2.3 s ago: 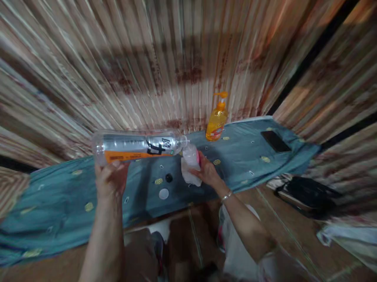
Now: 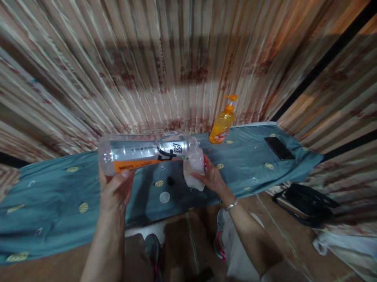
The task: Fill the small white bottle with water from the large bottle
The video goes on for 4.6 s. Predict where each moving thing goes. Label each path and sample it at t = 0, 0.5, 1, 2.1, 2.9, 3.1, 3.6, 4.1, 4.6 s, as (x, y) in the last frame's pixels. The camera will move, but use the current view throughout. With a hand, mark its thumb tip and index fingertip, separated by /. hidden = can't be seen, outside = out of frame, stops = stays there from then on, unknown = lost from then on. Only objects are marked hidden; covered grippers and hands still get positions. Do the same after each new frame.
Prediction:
left hand: (132, 168)/(113, 146) (131, 167)/(111, 143) (130, 167)/(114, 146) (133, 169)/(102, 138) (132, 170)/(112, 146) (133, 171)/(111, 145) (133, 169)/(110, 141) (132, 169)/(101, 138) (130, 170)/(105, 143)

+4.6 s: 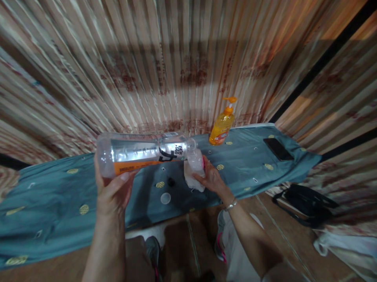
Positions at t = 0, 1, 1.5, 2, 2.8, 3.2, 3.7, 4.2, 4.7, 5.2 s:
large clear bottle with orange label: (145, 152) (144, 153) (145, 150) (144, 150) (142, 150) (141, 150) (138, 150) (137, 151) (137, 149) (138, 146)
left hand: (133, 170)/(109, 144) (132, 167)/(105, 138) (134, 165)/(110, 137) (135, 165)/(108, 135) (134, 165)/(108, 137) (133, 163)/(99, 131) (130, 163)/(82, 126) (129, 163)/(87, 125) (130, 162)/(89, 124) (130, 157)/(99, 124)

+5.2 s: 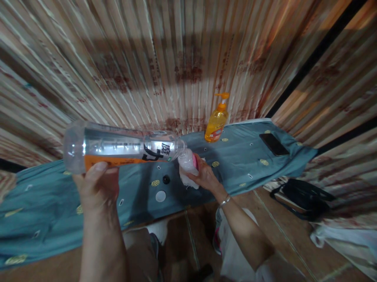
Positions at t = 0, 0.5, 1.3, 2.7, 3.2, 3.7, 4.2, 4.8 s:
large clear bottle with orange label: (124, 146) (125, 145) (128, 140) (132, 132) (135, 128) (137, 122) (139, 119) (140, 120)
left hand: (114, 158)/(83, 126) (116, 155)/(68, 116) (115, 149)/(63, 110) (120, 139)/(88, 109) (122, 136)/(97, 111) (128, 130)/(99, 105) (131, 132)/(104, 102) (130, 127)/(105, 103)

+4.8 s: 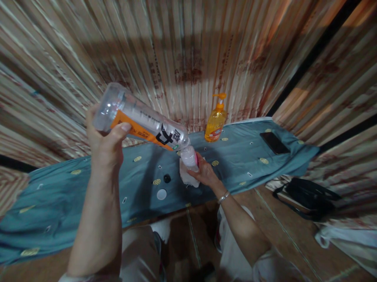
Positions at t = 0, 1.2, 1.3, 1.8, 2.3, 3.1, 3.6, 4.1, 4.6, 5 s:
large clear bottle with orange label: (140, 121) (154, 157) (152, 156) (144, 160) (141, 159) (145, 163) (148, 162) (149, 158) (151, 161) (151, 166)
small white bottle with pink label: (190, 158) (190, 158) (189, 159) (191, 161) (190, 164) (166, 175) stops
white bottle cap: (161, 194) (161, 194) (161, 194) (161, 194) (161, 194) (161, 194) (162, 192) (161, 189) (164, 175) (172, 157)
left hand: (131, 128)/(108, 106) (134, 171)/(135, 167) (132, 173)/(133, 168) (123, 178)/(129, 170) (123, 177)/(128, 171) (127, 179)/(134, 172) (129, 178)/(138, 171) (136, 176)/(142, 168) (137, 179)/(141, 172) (131, 179)/(136, 174)
right hand: (187, 171)/(192, 152) (188, 170)/(195, 152) (189, 171)/(195, 153) (191, 170)/(200, 152) (201, 168)/(209, 158) (161, 202)/(162, 190) (162, 198)/(163, 191) (162, 194)/(161, 187) (165, 180)/(164, 171) (169, 163)/(171, 153)

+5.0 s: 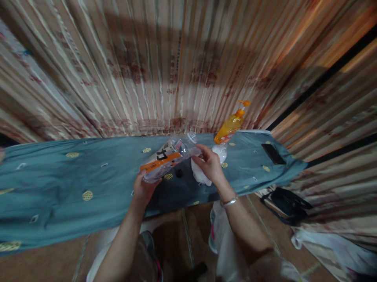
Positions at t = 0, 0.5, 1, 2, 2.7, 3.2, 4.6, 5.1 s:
white bottle cap: (196, 151) (199, 143) (195, 143) (189, 137) (172, 133) (173, 133) (175, 136) (171, 135)
left hand: (146, 169)/(150, 164) (145, 168)/(150, 164) (145, 167)/(150, 163) (164, 178)/(151, 163) (174, 172)/(159, 159) (175, 170)/(164, 159) stops
right hand: (191, 157)/(192, 147) (200, 150)/(195, 138) (197, 149)/(189, 141) (188, 138)/(189, 138) (169, 135)/(171, 135) (176, 137)/(163, 128) (171, 141)/(179, 136) (168, 139)/(178, 133)

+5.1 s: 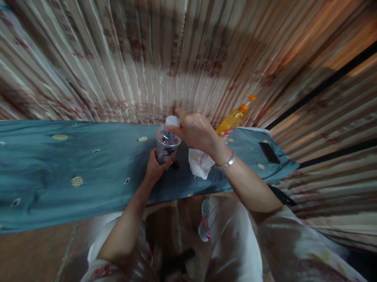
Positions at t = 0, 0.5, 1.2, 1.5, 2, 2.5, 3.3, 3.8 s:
small white bottle with pink label: (206, 161) (206, 161) (206, 161) (206, 161) (232, 151) (229, 146) stops
black bottle cap: (176, 165) (177, 165) (184, 168) (208, 158) (235, 134) (226, 138) (224, 142) (222, 141)
left hand: (172, 161)/(160, 150) (171, 163)/(158, 147) (159, 171)/(149, 165) (183, 179)/(176, 180) (218, 165)/(200, 141) (220, 160)/(209, 144) (213, 165)/(209, 146) (214, 164)/(207, 146)
right hand: (168, 128)/(178, 123) (177, 171)/(176, 161) (184, 172)/(181, 167) (207, 162)/(206, 153) (233, 138)/(231, 132) (227, 143)/(222, 136) (224, 147)/(218, 138) (220, 147)/(220, 130)

